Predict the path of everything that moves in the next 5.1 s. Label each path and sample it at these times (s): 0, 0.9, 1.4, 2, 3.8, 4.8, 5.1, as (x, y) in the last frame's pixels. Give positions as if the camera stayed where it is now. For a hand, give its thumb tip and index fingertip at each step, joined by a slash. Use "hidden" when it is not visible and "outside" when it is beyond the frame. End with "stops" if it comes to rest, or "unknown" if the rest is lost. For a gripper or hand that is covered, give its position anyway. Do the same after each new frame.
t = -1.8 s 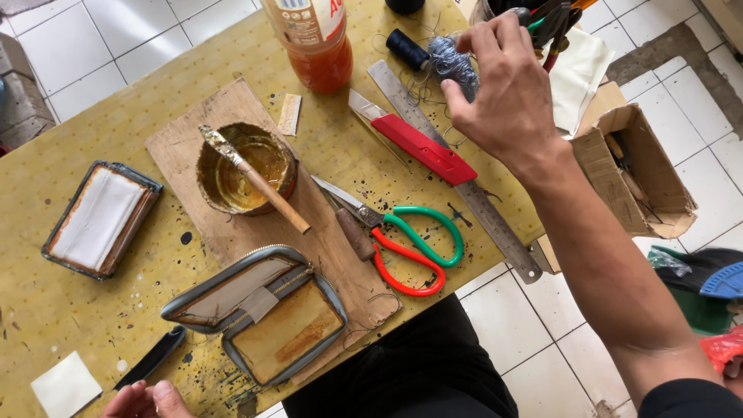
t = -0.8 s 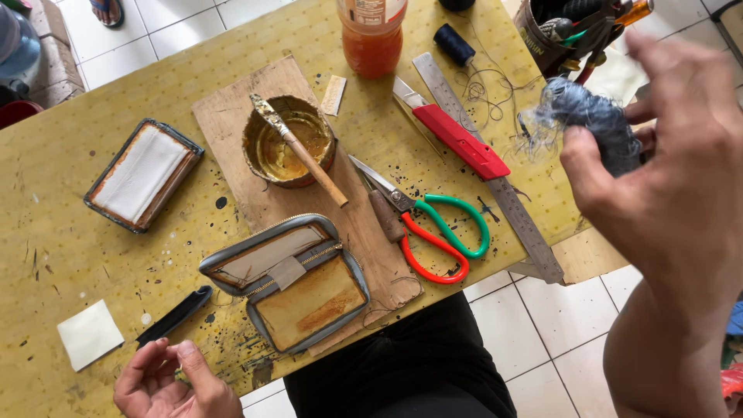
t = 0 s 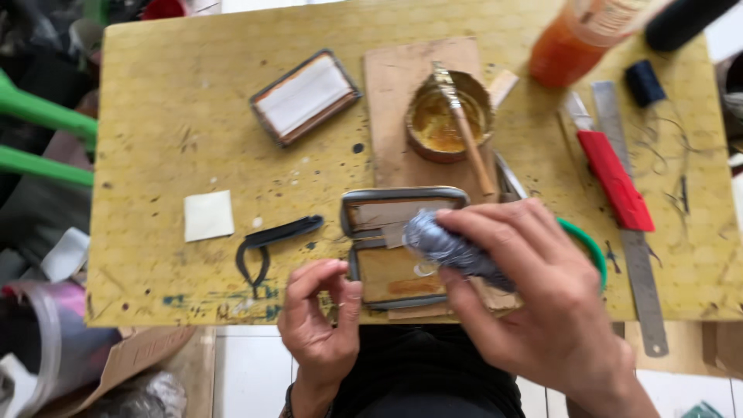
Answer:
blue-grey thread bundle: (450, 246) (163, 199) (194, 201) (196, 213) (110, 247) (169, 299) (160, 262)
left hand: (354, 284)/(337, 267) (249, 273)/(246, 262) (222, 214)/(181, 176) (160, 213)/(185, 189) (73, 250)/(108, 206) (180, 312)/(165, 263) (170, 276)/(156, 249)
right hand: (444, 263)/(442, 215) (179, 212)/(153, 188) (246, 203)/(205, 161) (238, 229)/(222, 208) (520, 330)/(520, 337) (265, 226)/(258, 225) (476, 204)/(469, 204)

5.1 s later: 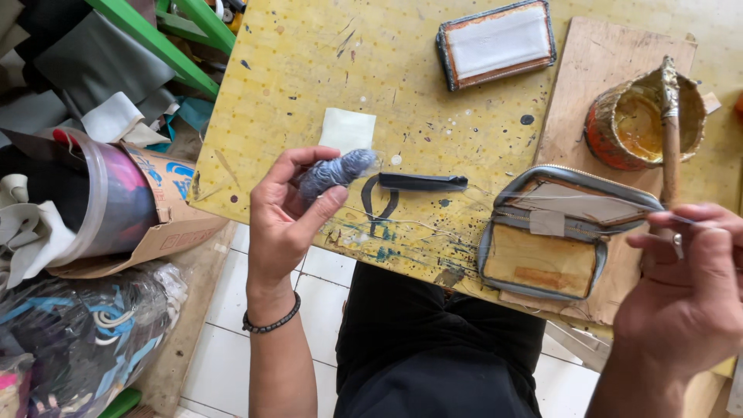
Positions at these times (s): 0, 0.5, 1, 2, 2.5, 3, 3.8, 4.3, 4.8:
blue-grey thread bundle: (337, 173) (302, 165) (432, 194) (416, 270) (430, 334) (406, 330) (468, 367) (380, 298) (397, 310)
left hand: (343, 191)/(335, 158) (301, 180)/(303, 146) (423, 206)/(435, 176) (398, 282)/(417, 239) (417, 348)/(436, 306) (399, 341)/(410, 307) (466, 379)/(468, 342) (364, 309)/(376, 274) (372, 316)/(391, 281)

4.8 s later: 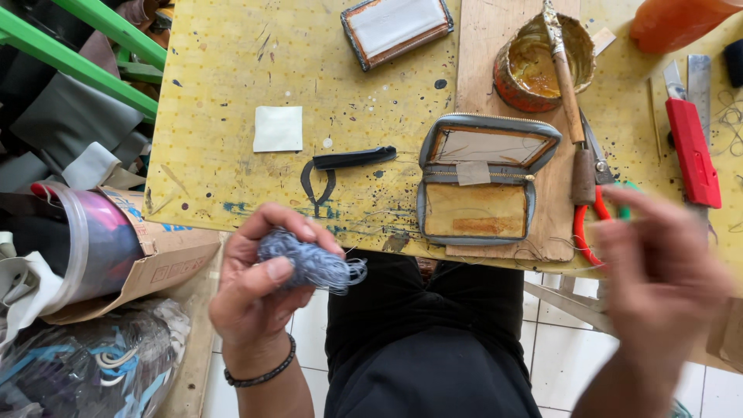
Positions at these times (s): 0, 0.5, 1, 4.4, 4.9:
blue-grey thread bundle: (309, 261) (307, 256) (289, 260) (308, 252) (303, 249)
left hand: (280, 268)/(302, 238) (289, 262)/(305, 237) (263, 266)/(284, 237) (303, 249)/(311, 245) (301, 241)/(295, 239)
right hand: (603, 222)/(604, 200) (530, 244)/(524, 243) (676, 210)/(678, 193) unknown

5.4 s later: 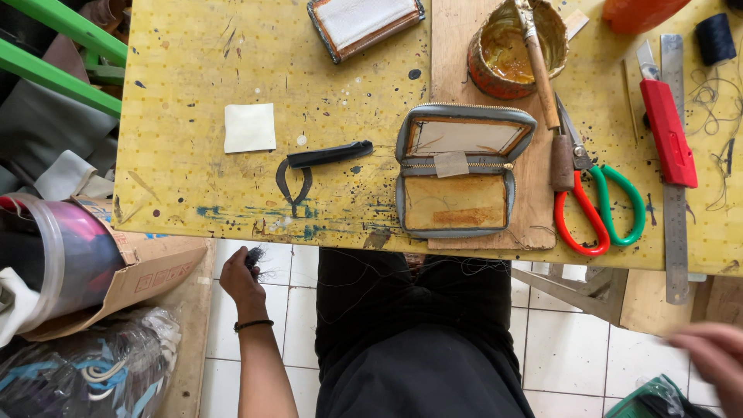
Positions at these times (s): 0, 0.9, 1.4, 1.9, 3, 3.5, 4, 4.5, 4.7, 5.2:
blue-grey thread bundle: (253, 260) (358, 268) (250, 158) (243, 159) stops
left hand: (245, 248)/(244, 251) (362, 272)/(356, 259) (263, 161)/(240, 144) (225, 204)/(212, 175) (370, 315)/(369, 318) (335, 269)/(335, 261) (438, 307)/(448, 279) (458, 202)/(462, 197) (348, 163)/(350, 155) (305, 208)/(292, 158)
right hand: (684, 340)/(666, 339) (558, 285)/(554, 277) (575, 285)/(571, 280) (563, 301)/(557, 297) unknown

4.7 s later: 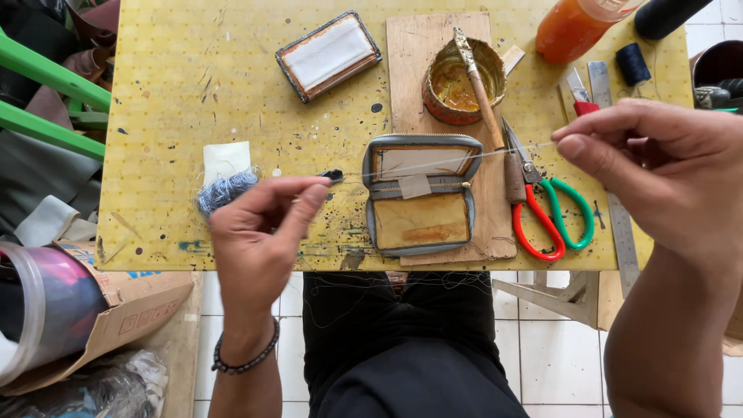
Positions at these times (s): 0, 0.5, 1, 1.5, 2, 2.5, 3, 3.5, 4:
left hand: (322, 191)/(324, 184) (286, 235)/(273, 190) (413, 195)/(416, 191) (302, 243)/(320, 235) (313, 336)/(299, 312) (332, 348)/(334, 339) (411, 160)/(415, 165) (237, 199)/(255, 198) (365, 167)/(354, 158)
right hand: (558, 137)/(565, 133) (575, 121)/(578, 114) (482, 136)/(498, 135) (422, 142)/(422, 143) (411, 135)/(404, 143) (453, 42)/(456, 58) (452, 80)/(458, 89) (453, 105)/(450, 54) (481, 175)/(485, 160)

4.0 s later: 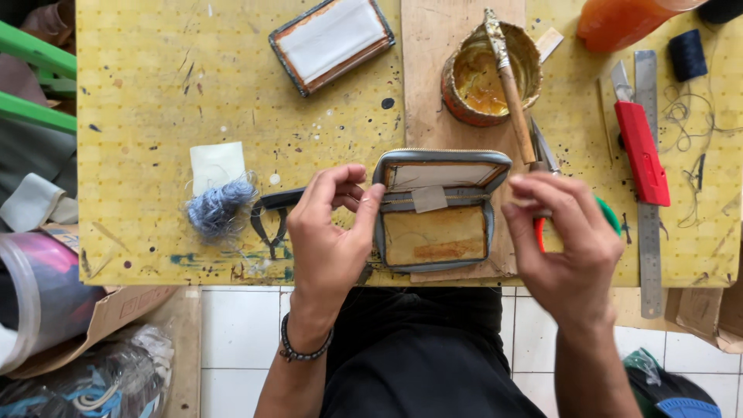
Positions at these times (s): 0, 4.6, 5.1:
blue-grey thread bundle: (219, 207) (208, 205) (254, 145)
right hand: (510, 199)/(517, 184) (263, 194)/(212, 174) (295, 153)/(267, 117)

